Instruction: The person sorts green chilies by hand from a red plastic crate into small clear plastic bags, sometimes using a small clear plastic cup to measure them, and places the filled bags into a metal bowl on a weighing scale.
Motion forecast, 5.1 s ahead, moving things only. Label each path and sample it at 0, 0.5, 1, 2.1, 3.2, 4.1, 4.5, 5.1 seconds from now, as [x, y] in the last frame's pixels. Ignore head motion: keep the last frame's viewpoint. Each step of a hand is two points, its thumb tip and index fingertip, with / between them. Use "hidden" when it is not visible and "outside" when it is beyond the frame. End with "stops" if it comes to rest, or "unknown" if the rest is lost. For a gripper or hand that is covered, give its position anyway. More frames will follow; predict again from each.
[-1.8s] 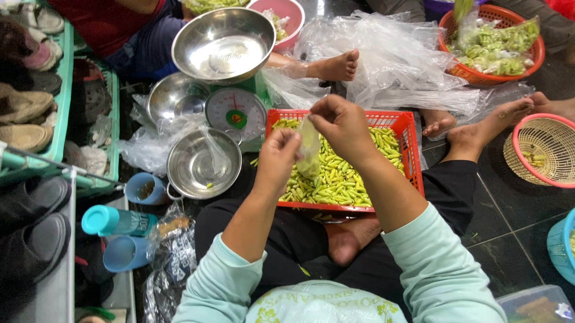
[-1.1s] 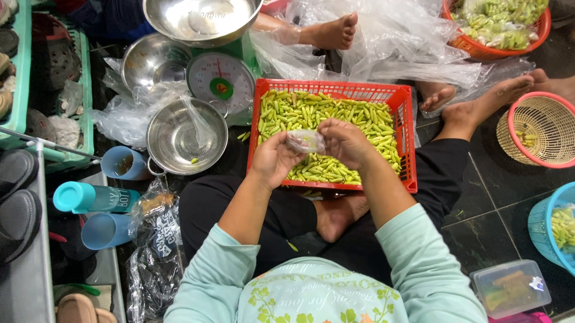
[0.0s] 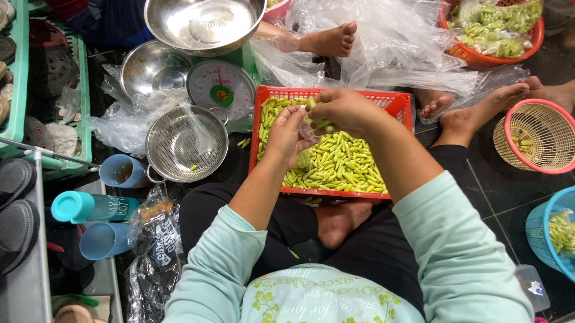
small clear plastic bag: [306, 139] [305, 143] [304, 137] outside outside [327, 188] [313, 171] [356, 228]
handful of green chilies: [315, 112] [308, 106] [306, 104] hidden hidden hidden hidden hidden
left hand: [301, 109]/[301, 108] [308, 113]/[300, 108] [301, 109]/[299, 102] outside [227, 6]/outside [325, 197]/[325, 194] [313, 163]/[307, 163] [311, 236]/[315, 239]
right hand: [311, 113]/[310, 107] [317, 117]/[309, 108] [319, 111]/[314, 106] [357, 135]/[353, 135] [366, 164]/[365, 159] [339, 178]/[338, 171] [358, 190]/[347, 195] [333, 213]/[329, 210]

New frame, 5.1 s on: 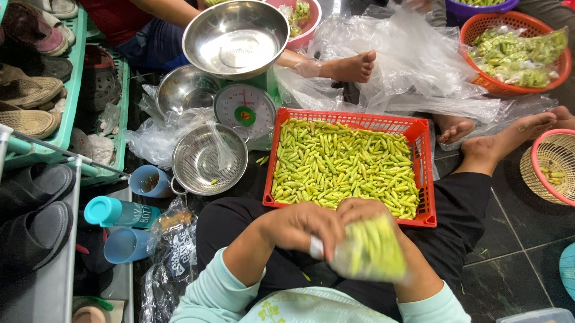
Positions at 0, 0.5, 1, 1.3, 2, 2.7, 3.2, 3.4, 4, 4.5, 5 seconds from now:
small clear plastic bag: [368, 249] [327, 288] [337, 227] [333, 213] [328, 218] [338, 233] [373, 187] [388, 167] hidden hidden hidden
small clear plastic bag: hidden hidden hidden hidden hidden hidden hidden hidden hidden [378, 86] [317, 141]
left hand: [322, 253]/[326, 256] [326, 262]/[330, 264] [329, 213]/[336, 209] [325, 205]/[331, 200] [331, 204]/[333, 205] [349, 209]/[351, 209] [362, 192]/[364, 171] [339, 179]/[341, 166] [329, 173]/[331, 167] [332, 172]/[323, 148] [330, 187]/[334, 181]
right hand: [347, 231]/[342, 228] [350, 230]/[346, 228] [342, 209]/[344, 199] [325, 214]/[329, 209] [342, 204]/[341, 202] [350, 205]/[354, 203] [393, 180]/[391, 178] [414, 161]/[412, 158] [491, 77]/[489, 69] [357, 143]/[354, 133] [345, 180]/[348, 170]

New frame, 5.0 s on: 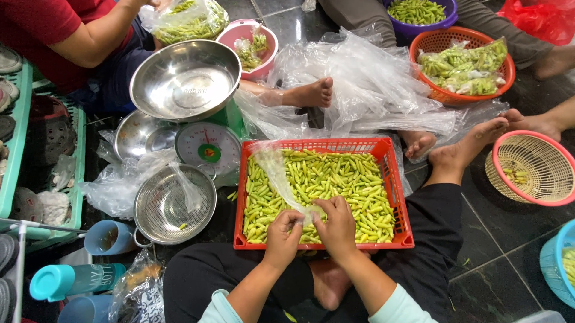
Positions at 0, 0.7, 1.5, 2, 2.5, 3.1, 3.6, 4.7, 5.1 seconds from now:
small clear plastic bag: [280, 179] [285, 191] [288, 207] [286, 205] [283, 229] [289, 210] [286, 199] [285, 192] [289, 197]
left hand: [299, 227]/[303, 220] [291, 238]/[288, 224] [282, 224]/[283, 220] [305, 242]/[305, 240] [283, 227]/[288, 199] [306, 231]/[281, 182] [303, 217]/[283, 180] [301, 204]/[285, 174] [306, 212]/[279, 168]
right hand: [314, 216]/[316, 205] [303, 235]/[299, 229] [306, 230]/[306, 215] [303, 231]/[297, 210] [306, 235]/[294, 234] [300, 234]/[308, 199] [321, 214]/[317, 199] [297, 190]/[280, 184] [295, 190]/[293, 182]

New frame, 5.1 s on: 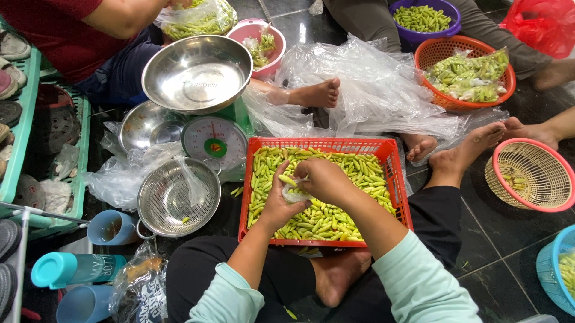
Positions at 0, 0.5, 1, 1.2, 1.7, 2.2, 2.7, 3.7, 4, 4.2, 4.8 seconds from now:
small clear plastic bag: [295, 192] [294, 183] [290, 182] [290, 184] [301, 182] [298, 180] [292, 179] [296, 188] stops
handful of green chilies: hidden hidden hidden hidden [336, 170] [299, 170] [298, 175] hidden hidden hidden hidden
left hand: [311, 206]/[286, 163] [305, 200]/[281, 160] [303, 200]/[279, 164] [303, 201]/[279, 164] [311, 201]/[292, 162] [307, 196]/[294, 163] [303, 196]/[283, 159] [286, 180]/[276, 164] stops
right hand: [302, 184]/[299, 177] [306, 165]/[300, 157] [307, 224]/[312, 195] [307, 227]/[317, 197] [332, 186]/[327, 173] [303, 178]/[288, 161] [299, 181]/[299, 163] [324, 179]/[326, 176] [312, 231]/[316, 207] [315, 232]/[316, 210] [306, 186]/[301, 167]

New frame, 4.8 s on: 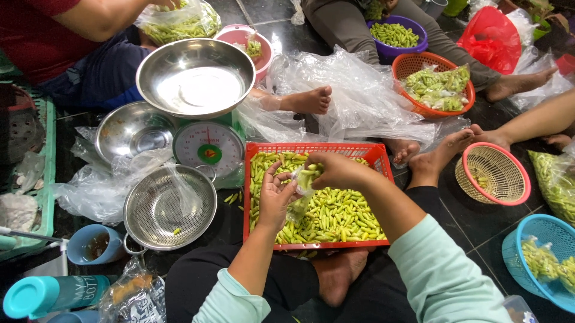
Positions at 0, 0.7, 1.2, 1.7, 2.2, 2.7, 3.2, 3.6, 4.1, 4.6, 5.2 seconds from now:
small clear plastic bag: [301, 193] [296, 196] [297, 195] [298, 184] [298, 188] [302, 195] [305, 192] [307, 193] [266, 44] [240, 74] [238, 73]
handful of green chilies: [310, 172] [299, 181] [299, 185] hidden hidden hidden hidden hidden hidden hidden hidden
handful of green chilies: hidden hidden hidden hidden [322, 212] [302, 168] [307, 178] hidden hidden hidden hidden
left hand: [296, 182]/[279, 163] [290, 182]/[268, 159] [291, 183]/[270, 161] [290, 182]/[274, 164] [293, 184]/[276, 165] [298, 184]/[283, 164] [299, 186]/[273, 163] [299, 186]/[267, 159] [292, 190]/[281, 175] [301, 196]/[286, 177] [303, 199]/[289, 177]
right hand: [314, 188]/[306, 169] [304, 180]/[298, 172] [298, 177]/[297, 177] [322, 172]/[323, 168] [326, 220]/[320, 212] [309, 180]/[303, 165] [318, 174]/[304, 170] [315, 184]/[312, 176] outside [270, 50]/[281, 39] [270, 53]/[279, 42]

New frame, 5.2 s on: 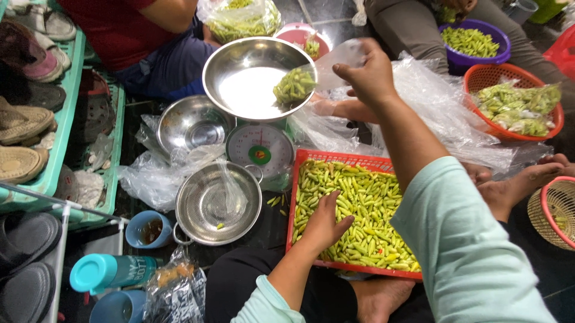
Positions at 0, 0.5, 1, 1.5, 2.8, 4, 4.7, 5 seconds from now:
small clear plastic bag: [302, 83] [362, 145] [370, 244] [356, 220] [364, 221] [374, 238] [377, 243] [376, 244]
left hand: [350, 219]/[337, 193] [356, 211]/[305, 170] [367, 232]/[374, 241] [353, 210]/[356, 206] [358, 211]/[367, 209] [370, 233]/[371, 231] [376, 233]/[380, 236] [370, 232]/[369, 231]
right hand: [338, 65]/[350, 54] [370, 115]/[365, 106] [406, 215]/[400, 206] [382, 254]/[372, 257] [362, 280]/[356, 272] [380, 236]/[383, 232] [381, 235]/[383, 233] [380, 237]/[383, 241]

